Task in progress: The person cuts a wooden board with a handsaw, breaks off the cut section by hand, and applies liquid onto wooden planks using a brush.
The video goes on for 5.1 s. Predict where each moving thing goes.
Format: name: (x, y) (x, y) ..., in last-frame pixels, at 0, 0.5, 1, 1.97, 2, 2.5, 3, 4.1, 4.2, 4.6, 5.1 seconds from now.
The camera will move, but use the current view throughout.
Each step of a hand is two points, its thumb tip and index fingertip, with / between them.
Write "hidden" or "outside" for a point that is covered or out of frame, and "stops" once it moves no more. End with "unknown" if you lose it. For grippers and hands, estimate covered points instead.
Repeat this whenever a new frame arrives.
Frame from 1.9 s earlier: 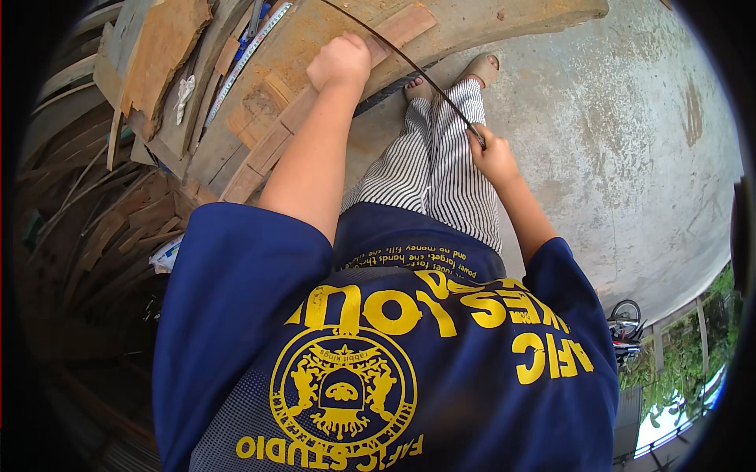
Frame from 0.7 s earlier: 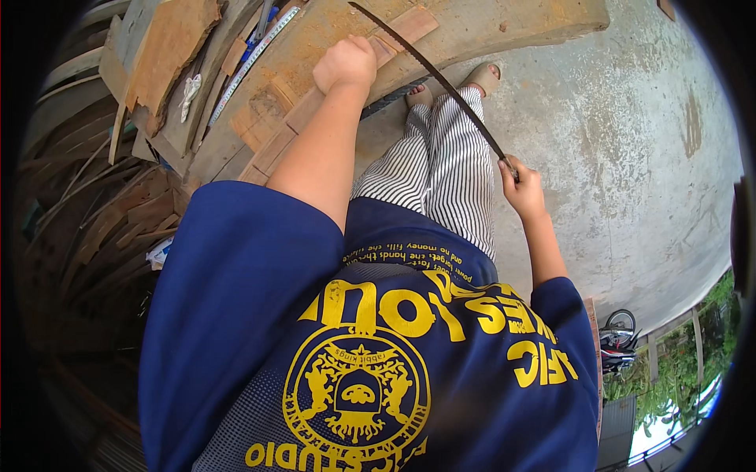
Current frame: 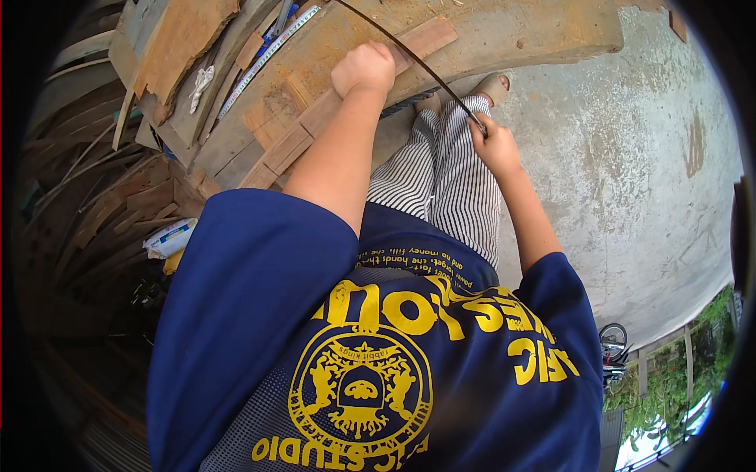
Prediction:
handsaw with curved handle: (423, 65) (412, 54) (418, 62) (419, 57) (422, 59) (424, 63) (433, 75) (458, 98) (464, 103) (467, 110) (462, 99)
right hand: (470, 124)/(474, 118) (461, 112)/(464, 107) (470, 125)/(473, 116) (474, 128)/(476, 121) (468, 121)/(471, 114) (464, 121)/(467, 114) (465, 120)/(468, 113) (504, 171)/(506, 164) (507, 175)/(509, 169) (505, 179)/(507, 176) (507, 169)/(509, 163)

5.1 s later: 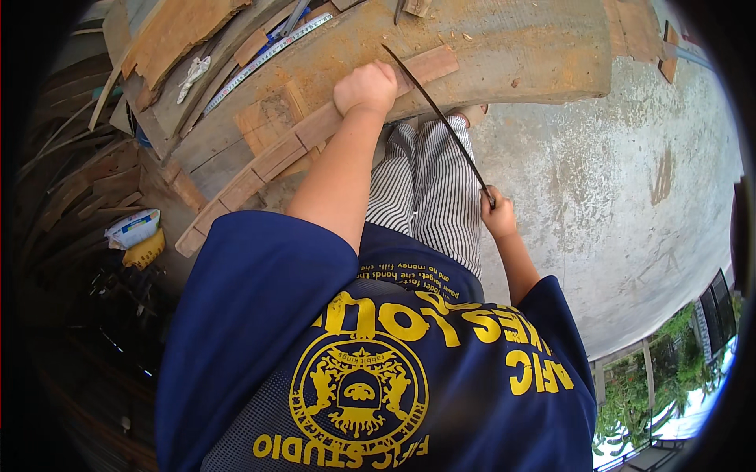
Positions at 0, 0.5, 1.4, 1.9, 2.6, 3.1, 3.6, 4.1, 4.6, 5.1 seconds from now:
handsaw with curved handle: (446, 123) (452, 130) (438, 98) (432, 90) (445, 111) (426, 89) (423, 88) (413, 78) stops
right hand: (481, 193)/(483, 187) (483, 203)/(485, 197) (471, 171)/(472, 170) (469, 165)/(471, 164) (482, 183)/(482, 180) (465, 155)/(467, 152) (458, 150)/(462, 146) (450, 140)/(453, 135) (445, 131)/(451, 131) (450, 145)/(457, 146)

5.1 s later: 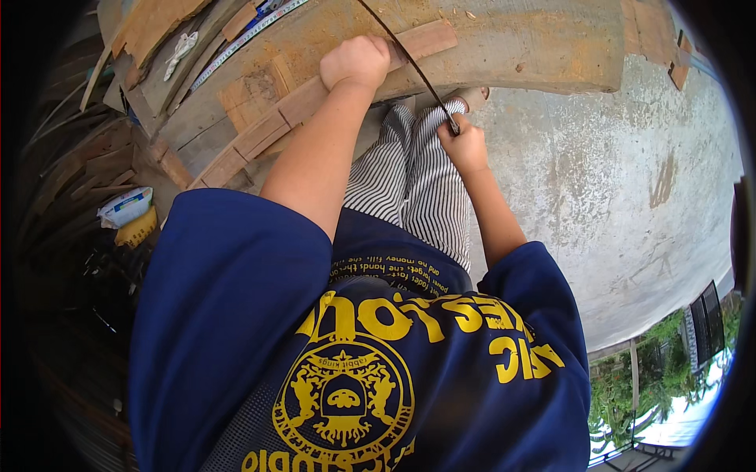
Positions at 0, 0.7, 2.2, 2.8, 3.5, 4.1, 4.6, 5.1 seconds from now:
handsaw with curved handle: (410, 59) (453, 130) (448, 128) (461, 128) (432, 98) (437, 102) (416, 69) (480, 152)
right hand: (446, 127)/(453, 129) (478, 194)/(482, 193) (483, 204)/(486, 204) (485, 201)/(489, 200) (461, 170)/(465, 164) (464, 173)/(469, 171) (445, 140)/(458, 144) (504, 254)/(510, 249)

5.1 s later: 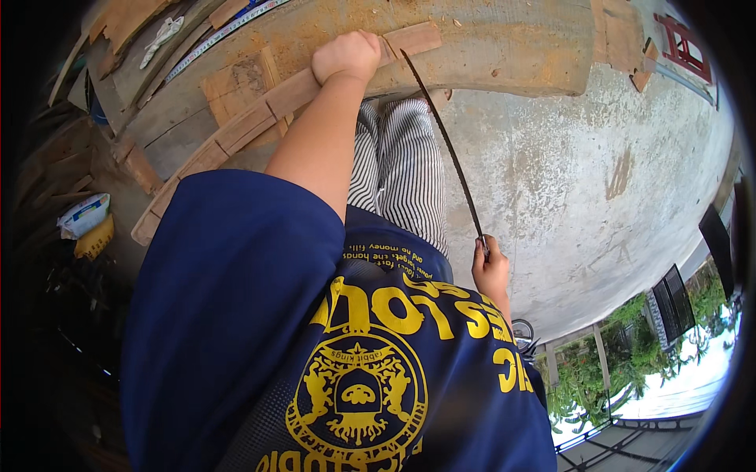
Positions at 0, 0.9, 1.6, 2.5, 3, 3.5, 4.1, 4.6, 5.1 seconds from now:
handsaw with curved handle: (451, 150) (465, 130) (460, 131) (471, 129) (475, 128) (477, 123) (549, 76) (532, 31) (522, 43)
long wooden board with pencil marks: (275, 104) (285, 91) (274, 94) (274, 98) (289, 87) (285, 92) (268, 100) (293, 124) (262, 190)
left hand: (364, 34)/(356, 55) (364, 28)/(354, 48) (341, 18)/(341, 40) (341, 21)/(343, 45) (337, 24)/(338, 48) (341, 22)/(341, 47) (364, 71)/(354, 49) (357, 113)/(354, 89) (352, 171)/(334, 150)
right hand: (477, 243)/(481, 239) (462, 220)/(464, 220) (472, 206)/(474, 212) (489, 211)/(490, 217) (490, 213)/(490, 220) (498, 210)/(500, 220) (523, 131)/(531, 132) (481, 57)/(495, 53) (355, 148)/(388, 153)

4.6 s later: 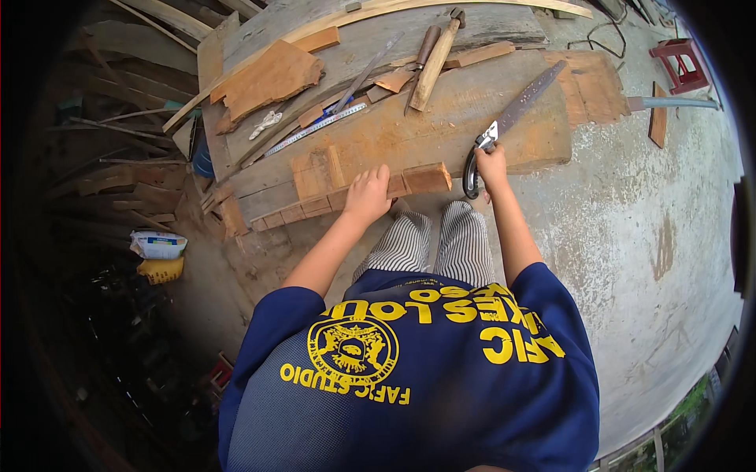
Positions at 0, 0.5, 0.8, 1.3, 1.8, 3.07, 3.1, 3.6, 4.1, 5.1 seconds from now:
handsaw with curved handle: (510, 116) (499, 127) stops
long wooden board with pencil marks: (343, 198) (316, 242) (299, 264) (283, 274) (275, 276) (292, 277) (291, 277) (277, 277) (299, 239) (296, 245)
short wooden offcut: hidden hidden hidden hidden (350, 250) (372, 194) (371, 185) (329, 116) stops
left hand: (386, 196)/(382, 178) (380, 237)/(368, 219) (355, 259)/(341, 247) (334, 264)/(321, 255) (323, 264)/(309, 256) (298, 275)/(291, 267) (298, 275)/(290, 266) (260, 278)/(255, 267) (231, 263)/(228, 257) (219, 255)/(233, 248)
right hand: (478, 149)/(493, 145) (375, 211)/(399, 218) (352, 239)/(370, 244) (329, 248)/(342, 247) (322, 242)/(338, 243) (351, 192)/(349, 193) (352, 186)/(351, 186) (323, 229)/(327, 214) (397, 215)/(381, 191) (383, 231)/(405, 228)

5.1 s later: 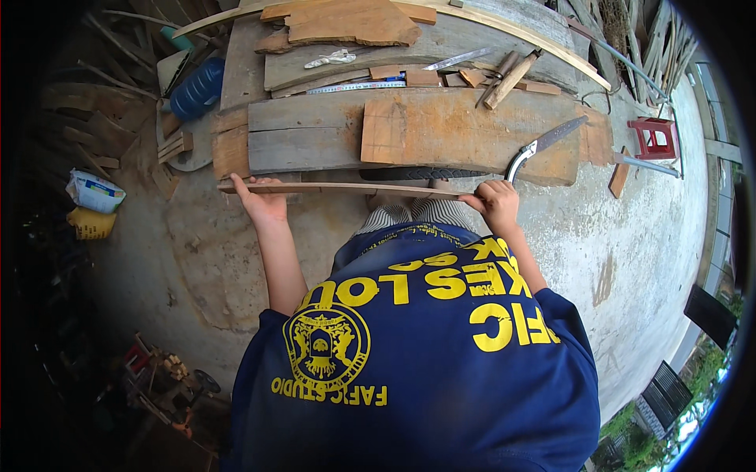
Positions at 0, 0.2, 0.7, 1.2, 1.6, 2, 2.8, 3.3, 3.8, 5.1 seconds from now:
long wooden board with pencil marks: (360, 188) (350, 190) (345, 190) (346, 202) (342, 199) (336, 201) (381, 178) (379, 180) (377, 180) (313, 218)
left hand: (229, 180)/(251, 177) (218, 186)/(237, 183) (222, 191)/(239, 191) (233, 199)/(248, 202) (228, 201)/(241, 195) (233, 198)/(240, 175) (338, 152)/(307, 160) (334, 172)/(322, 151) (274, 167)/(297, 139) (277, 195)/(282, 200)
right hand: (461, 196)/(482, 198) (448, 205)/(465, 193) (445, 198)/(458, 187) (442, 205)/(457, 200) (439, 214)/(456, 190) (452, 224)/(468, 207) (487, 218)/(492, 231) (494, 215)/(493, 224) (491, 212)/(488, 215) (481, 221)/(491, 217)

